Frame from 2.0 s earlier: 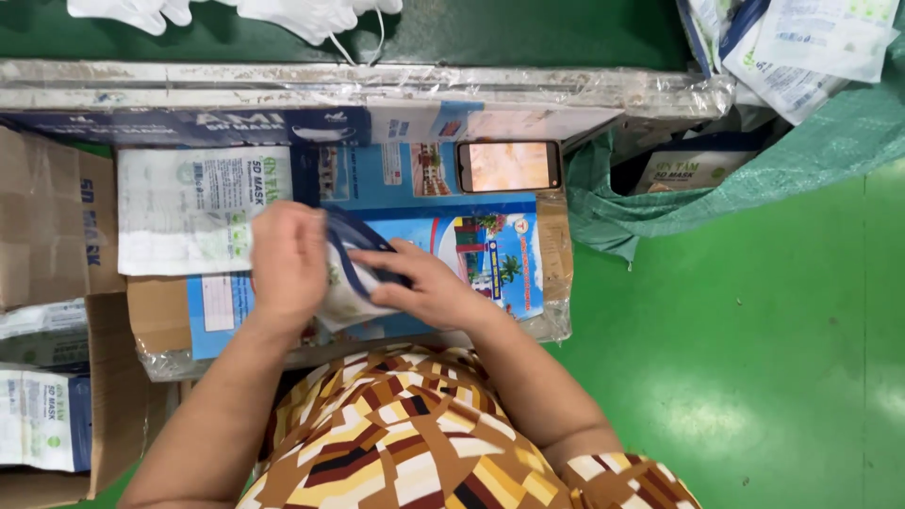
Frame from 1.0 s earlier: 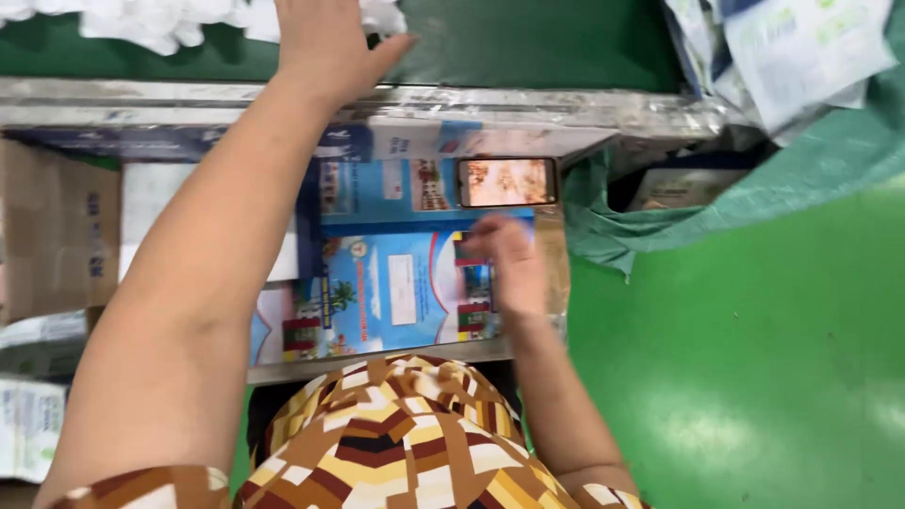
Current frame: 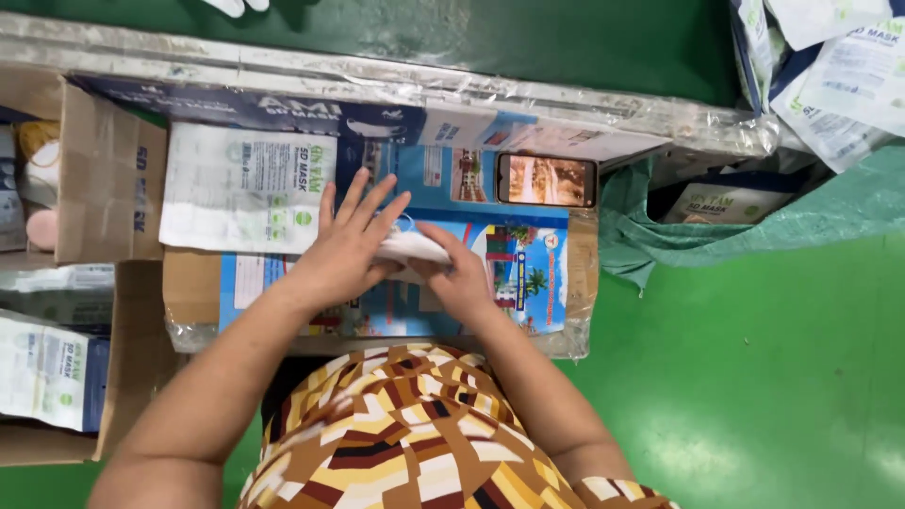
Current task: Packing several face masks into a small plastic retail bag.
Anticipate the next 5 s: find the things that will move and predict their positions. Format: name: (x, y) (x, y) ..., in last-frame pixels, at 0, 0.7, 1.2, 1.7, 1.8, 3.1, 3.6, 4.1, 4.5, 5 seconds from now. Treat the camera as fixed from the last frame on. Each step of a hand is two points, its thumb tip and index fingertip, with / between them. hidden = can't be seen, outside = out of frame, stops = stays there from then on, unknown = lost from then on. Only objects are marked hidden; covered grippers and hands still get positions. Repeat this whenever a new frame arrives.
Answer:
stack of white face masks: (413, 249) (531, 325) (422, 256) (436, 242) (426, 241) hidden hidden hidden hidden hidden
white and navy mask retail bag: (259, 191) (259, 191) (256, 201) (358, 209) (354, 224) (411, 303) (643, 133) outside stops
stack of white face masks: hidden hidden hidden hidden hidden (395, 21) (395, 21) (395, 147) (396, 229) (416, 256)
left hand: (393, 276)/(408, 201) (345, 220)/(337, 202) (346, 210)/(334, 202) (389, 263)/(378, 257) (394, 263)/(383, 257) (400, 275)/(401, 264) (390, 136)/(368, 82) unknown
right hand: (409, 270)/(428, 218) (484, 262)/(474, 261) (445, 270)/(429, 247) (413, 245)/(423, 231) (409, 253)/(413, 241) (422, 283)/(421, 272) (617, 218)/(593, 204) (453, 286)/(443, 273) (432, 240)/(435, 211) (410, 279)/(419, 239)

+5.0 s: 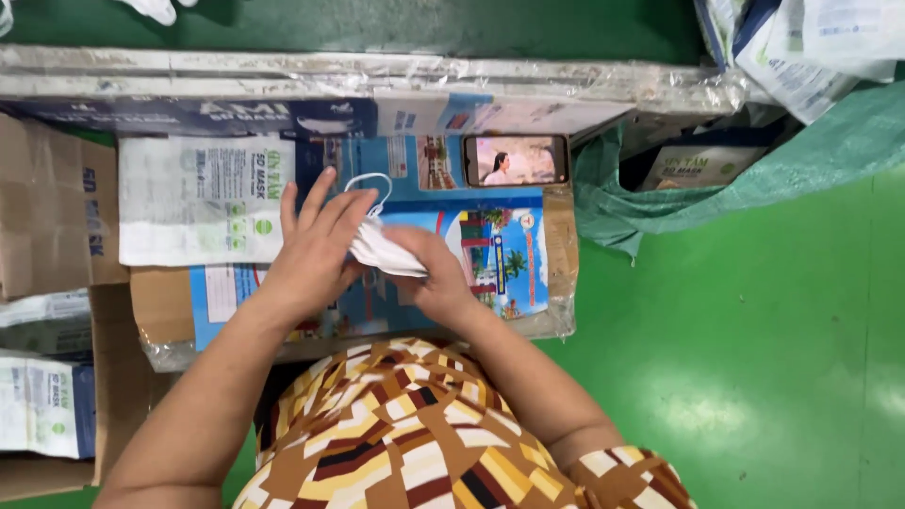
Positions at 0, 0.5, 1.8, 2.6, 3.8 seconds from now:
stack of white face masks: (385, 250) (407, 264) (357, 296) (381, 255) hidden
white and navy mask retail bag: (216, 199) (216, 199) (262, 190) (342, 297) (655, 85)
left hand: (364, 268)/(369, 196) (326, 240)/(329, 194) (309, 221)/(295, 221) (343, 236)/(336, 233) (320, 241)/(319, 179)
right hand: (387, 273)/(391, 232) (423, 276)/(408, 250) (372, 294)/(371, 264) (378, 287)/(370, 265) (634, 187)/(608, 180)

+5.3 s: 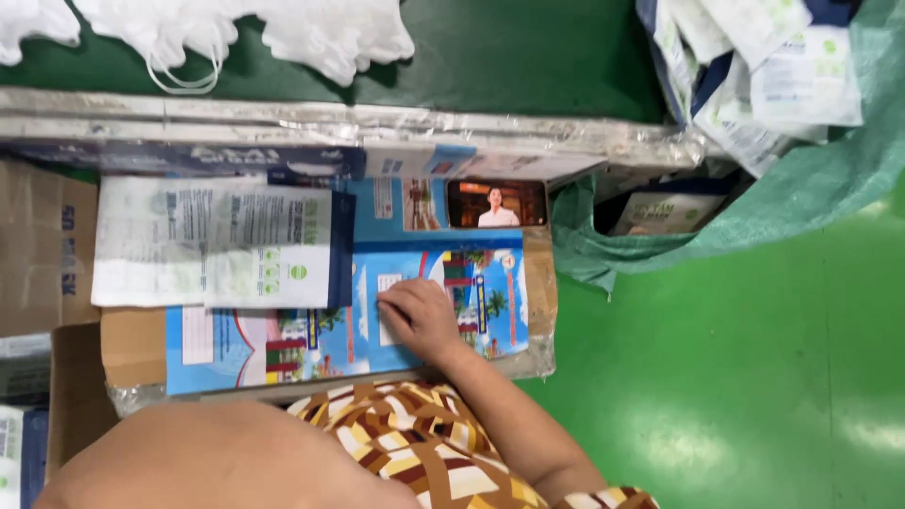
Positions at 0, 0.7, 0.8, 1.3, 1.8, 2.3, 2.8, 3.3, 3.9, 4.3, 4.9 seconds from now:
stack of white face masks: (334, 31) (362, 1) (377, 55) (388, 280) (405, 288) (456, 266) (369, 323) (398, 271) hidden hidden hidden
white and navy mask retail bag: (279, 247) (279, 247) (279, 247) (279, 247) (279, 247) (275, 251) (270, 249) (310, 268) (339, 341) (361, 345) (364, 341)
right hand: (383, 305)/(383, 296) (391, 299)/(391, 289) (402, 290)/(401, 270) (413, 296)/(418, 265) (387, 307)/(395, 264) (455, 277)/(452, 258) (384, 319)/(378, 294) (389, 280)/(392, 264) (374, 332)/(368, 323) (388, 304)/(389, 281) (385, 307)/(382, 297)

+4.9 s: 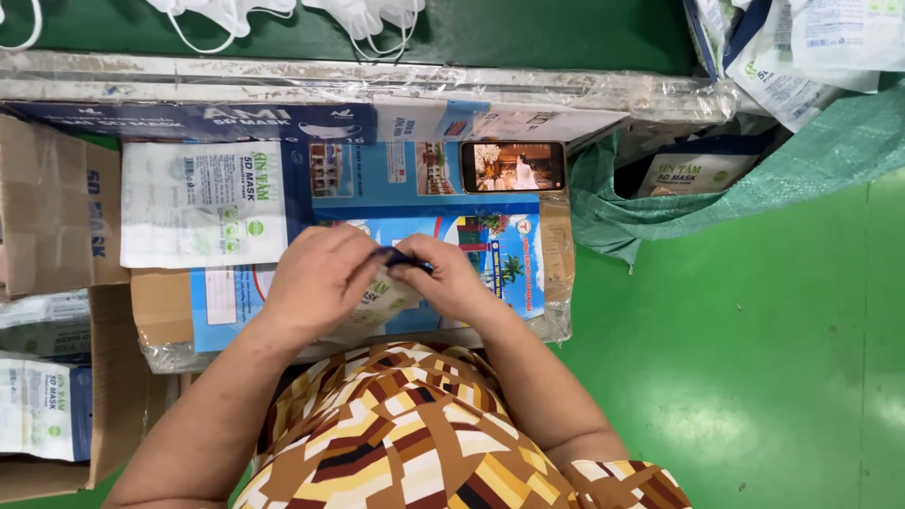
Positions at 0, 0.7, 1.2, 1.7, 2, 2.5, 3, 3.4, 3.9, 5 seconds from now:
white and navy mask retail bag: (373, 300) (832, 30) stops
stack of white face masks: (368, 14) outside (412, 77) (392, 249) (400, 260) (476, 302) (406, 241) (364, 257) (369, 244) hidden
white and navy mask retail bag: (215, 204) (215, 204) (215, 204) (215, 204) (215, 204) (215, 204) (211, 211) (250, 209) (327, 279) (374, 305)
left hand: (378, 264)/(373, 256) (393, 46)/outside (369, 123)/(382, 97) (378, 279)/(367, 190) (386, 277)/(405, 205) (311, 217)/(293, 180) (312, 218)/(304, 203) (350, 259)/(342, 248) (337, 224)/(318, 193) (365, 279)/(362, 266)
right hand: (398, 272)/(395, 262) (568, 202)/(554, 185) (502, 209)/(506, 169) (398, 269)/(421, 210) (386, 288)/(398, 230) (457, 261)/(446, 248) (429, 258)/(413, 227) (370, 263)/(376, 237) (374, 284)/(367, 265) (388, 281)/(387, 273)

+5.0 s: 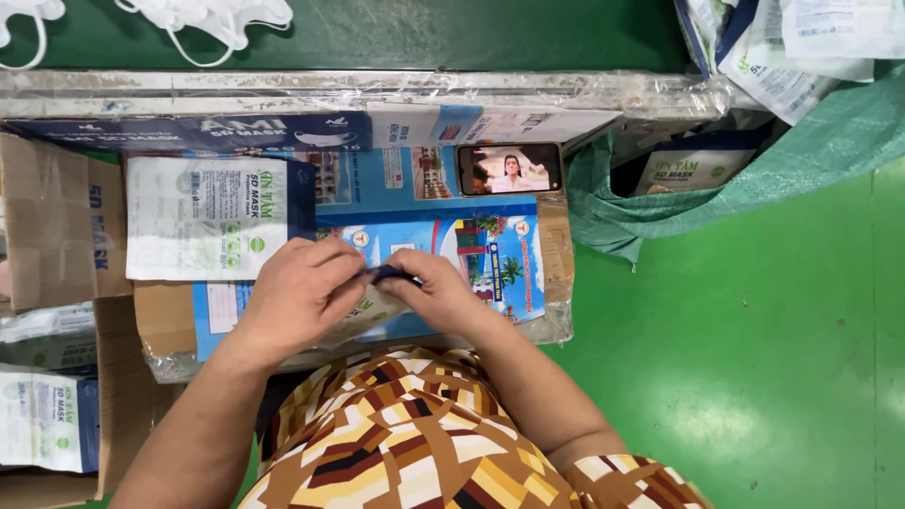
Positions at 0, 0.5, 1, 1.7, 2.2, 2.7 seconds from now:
white and navy mask retail bag: (361, 307) (667, 72) (817, 16) stops
stack of white face masks: (212, 14) (212, 14) (308, 144) (392, 258) (390, 250) (396, 262)
left hand: (361, 282)/(358, 269) (321, 111)/(289, 60) unknown
right hand: (386, 283)/(384, 276) (596, 190)/(569, 177) (447, 255)/(435, 240) (401, 269)/(412, 214) (386, 273)/(382, 236) (404, 271)/(390, 244)

